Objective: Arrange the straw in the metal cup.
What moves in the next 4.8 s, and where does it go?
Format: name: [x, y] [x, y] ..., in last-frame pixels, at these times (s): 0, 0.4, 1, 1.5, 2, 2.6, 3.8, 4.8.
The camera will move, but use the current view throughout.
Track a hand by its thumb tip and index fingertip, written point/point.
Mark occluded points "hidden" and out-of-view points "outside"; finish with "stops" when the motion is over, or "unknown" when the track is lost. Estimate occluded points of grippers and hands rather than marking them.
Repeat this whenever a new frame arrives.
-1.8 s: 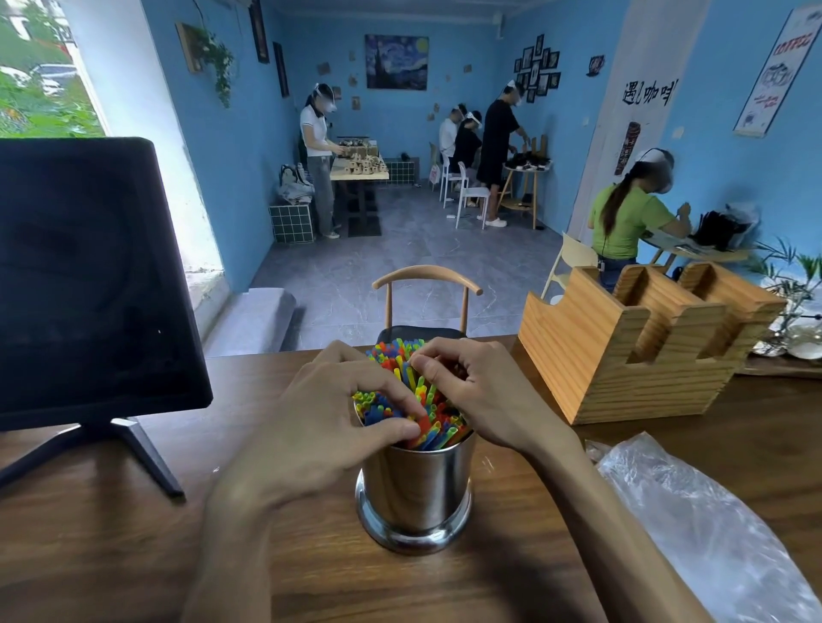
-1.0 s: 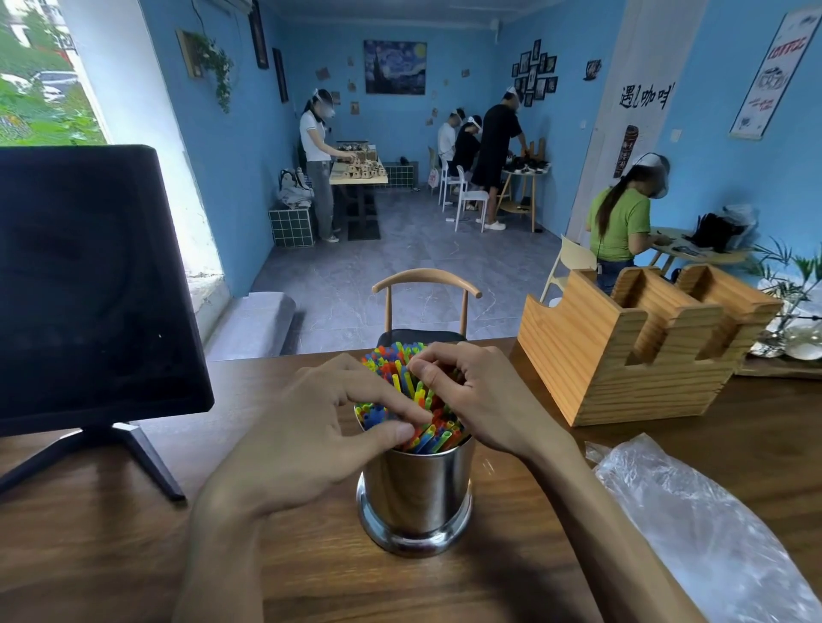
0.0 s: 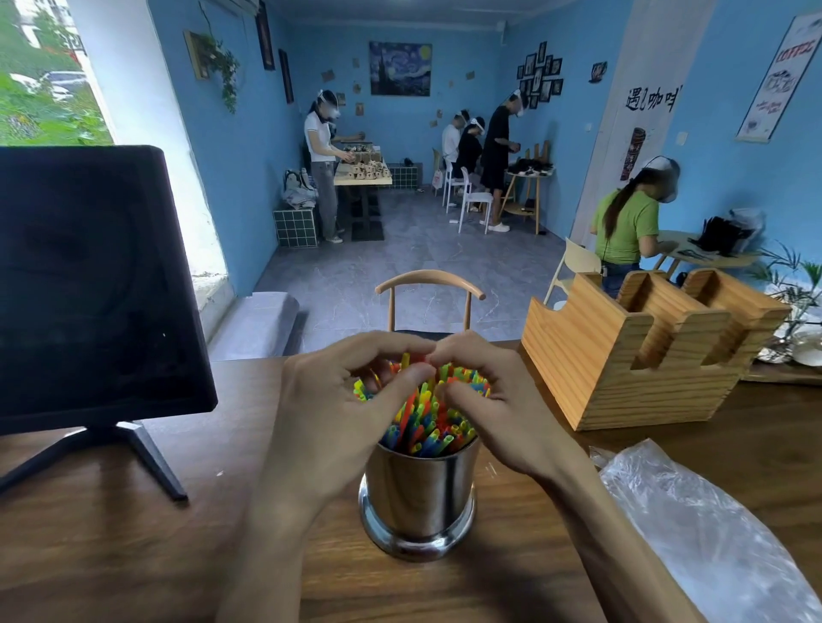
red straw: hidden [399, 380] [458, 326] [458, 371] [437, 330] hidden hidden hidden
left hand: [435, 368]/[435, 346] [412, 353]/[403, 321] [410, 355]/[421, 359] [425, 369]/[436, 332] [433, 355]/[417, 277] [437, 363]/[444, 343] [476, 461]/[458, 417] [468, 448]/[458, 431]
right hand: [438, 385]/[413, 375] [397, 413]/[401, 395] [460, 318]/[454, 303] [434, 351]/[432, 336] [420, 380]/[415, 361] [442, 367]/[431, 350] [477, 410]/[466, 393] [458, 423]/[457, 416]

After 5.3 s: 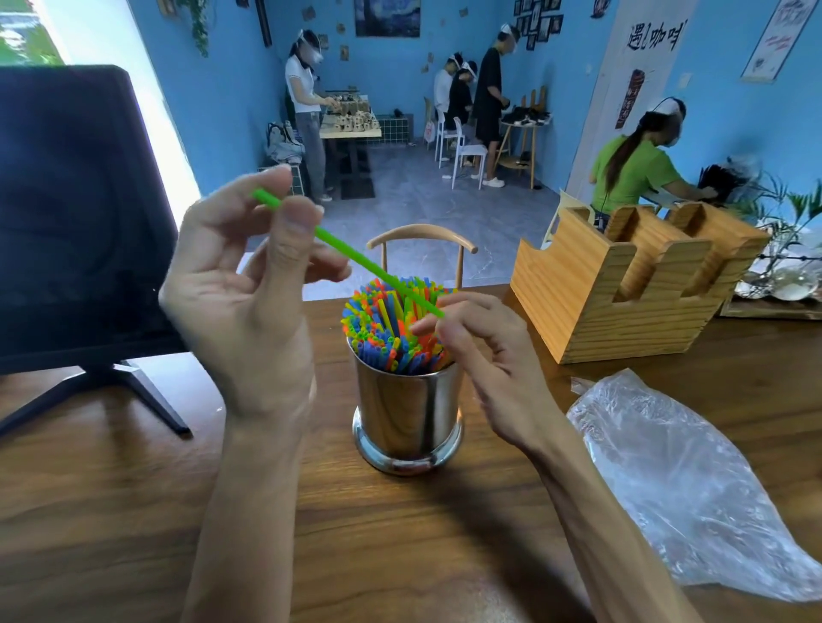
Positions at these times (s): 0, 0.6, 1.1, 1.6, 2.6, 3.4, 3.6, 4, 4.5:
green straw: [349, 253] [473, 250] [477, 244] hidden hidden hidden hidden hidden hidden
blue straw: hidden hidden hidden hidden hidden [353, 237] [370, 240] [475, 214] hidden
left hand: [302, 192]/[283, 179] [376, 267]/[372, 285] [389, 296]/[389, 296] [391, 293]/[390, 301] [388, 280]/[388, 267] [340, 223]/[283, 183] [328, 225]/[288, 218] [368, 270]/[376, 271] [385, 282]/[391, 280]
right hand: [438, 318]/[413, 326] [512, 219]/[510, 213] [501, 198]/[538, 162] [421, 272]/[415, 270] [402, 275]/[416, 278] [424, 284]/[404, 286] [448, 256]/[445, 261] [495, 190]/[484, 186] [419, 273]/[420, 274]

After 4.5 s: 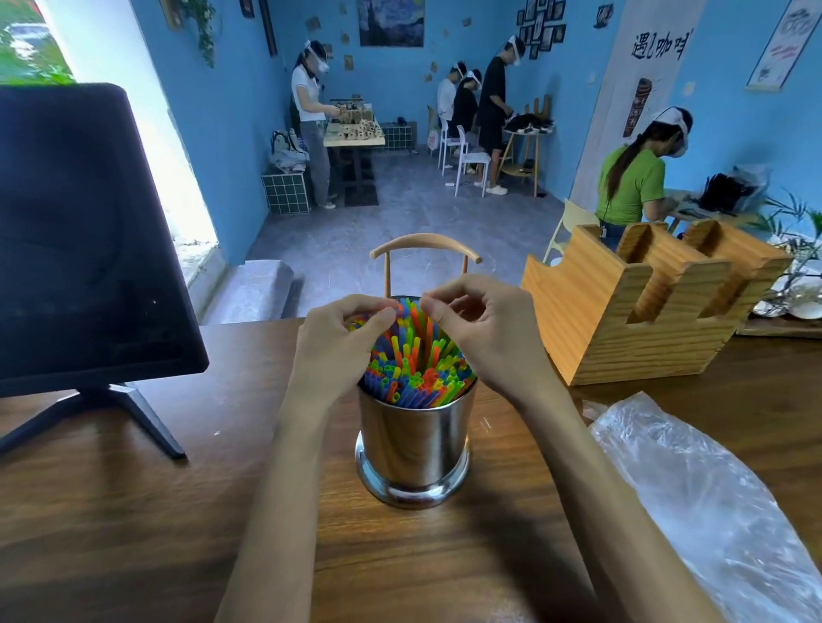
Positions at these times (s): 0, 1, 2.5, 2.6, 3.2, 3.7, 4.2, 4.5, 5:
green straw: hidden hidden [371, 289] [345, 277] [448, 249] [467, 276] [440, 339] hidden hidden
left hand: [389, 307]/[396, 305] [390, 312]/[396, 313] [339, 258]/[323, 239] [299, 247]/[276, 231] [356, 286]/[351, 290] [387, 308]/[403, 288] stops
right hand: [425, 299]/[426, 299] [398, 308]/[394, 304] [408, 298]/[401, 306] [407, 304]/[399, 307] [493, 221]/[485, 224] [476, 217]/[501, 167] [424, 273]/[411, 287] [416, 298]/[411, 308] [418, 272]/[418, 272]

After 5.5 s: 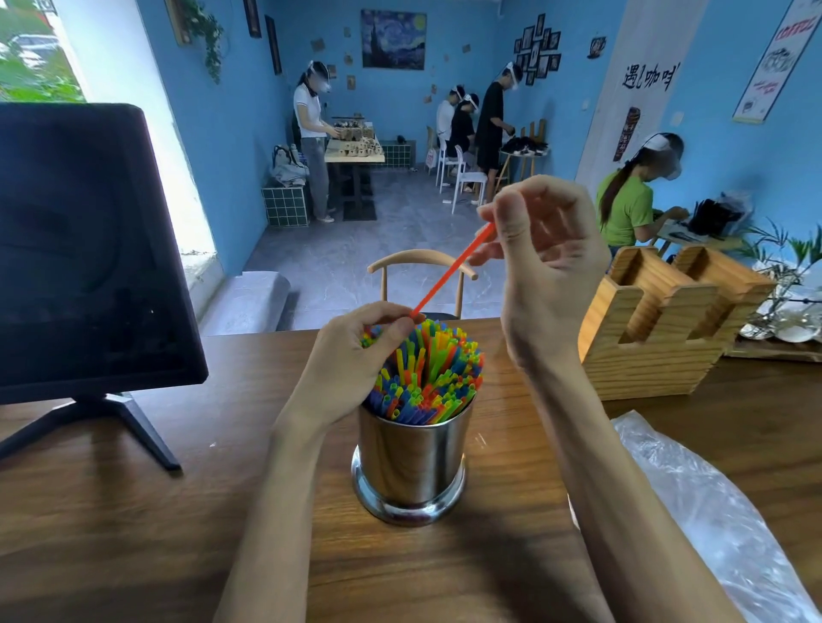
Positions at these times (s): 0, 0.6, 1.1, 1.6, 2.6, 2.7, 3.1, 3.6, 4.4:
red straw: [453, 267] [341, 291] hidden hidden hidden hidden hidden hidden hidden
green straw: hidden hidden hidden [431, 327] [347, 286] [337, 295] [365, 312] hidden hidden
left hand: [409, 320]/[420, 317] [299, 264]/[255, 245] [400, 325]/[415, 315] [415, 318]/[411, 294] [289, 269]/[264, 255] [288, 267]/[243, 249] [352, 276]/[334, 243] [414, 329]/[413, 340] [411, 310]/[406, 278]
right hand: [502, 197]/[511, 197] [427, 334]/[428, 333] [424, 319]/[421, 327] [416, 291]/[423, 289] [449, 301]/[438, 290] [432, 337]/[424, 323] [448, 314]/[455, 324] [446, 327]/[455, 333] [426, 242]/[429, 250]

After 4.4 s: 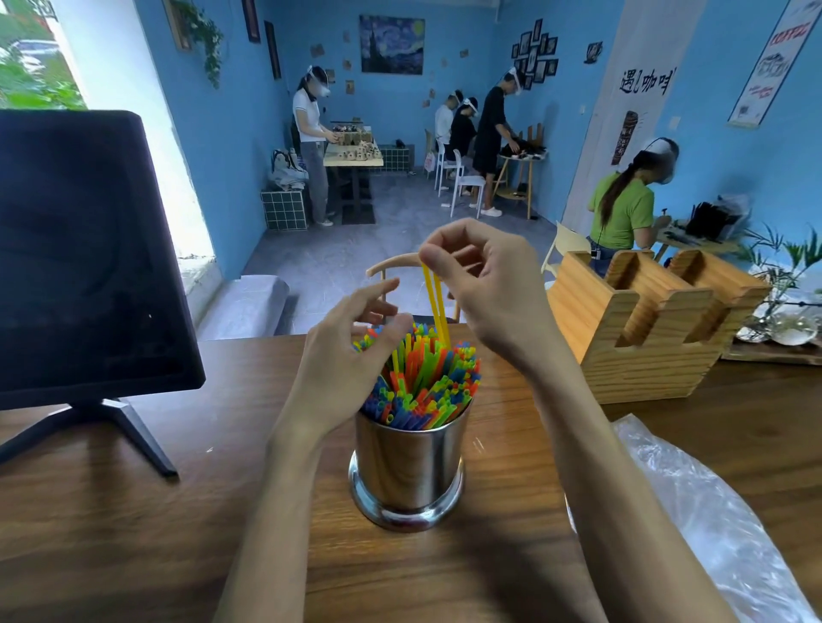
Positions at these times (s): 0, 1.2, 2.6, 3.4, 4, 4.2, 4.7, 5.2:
pair of yellow straws: [435, 303] [416, 272] [408, 292] [416, 268] [443, 275] [433, 312] [426, 339] hidden
left hand: [407, 314]/[403, 283] [365, 287]/[363, 288] [312, 278]/[268, 239] [368, 273]/[326, 206] [403, 306]/[398, 266] [411, 314]/[412, 285] [409, 308]/[407, 272] [395, 309]/[400, 288]
right hand: [422, 247]/[426, 255] [460, 250]/[455, 253] [413, 263]/[396, 248] [399, 259]/[399, 254] [429, 262]/[445, 227] [418, 304]/[427, 273] [411, 329]/[408, 285] [408, 341]/[399, 345]

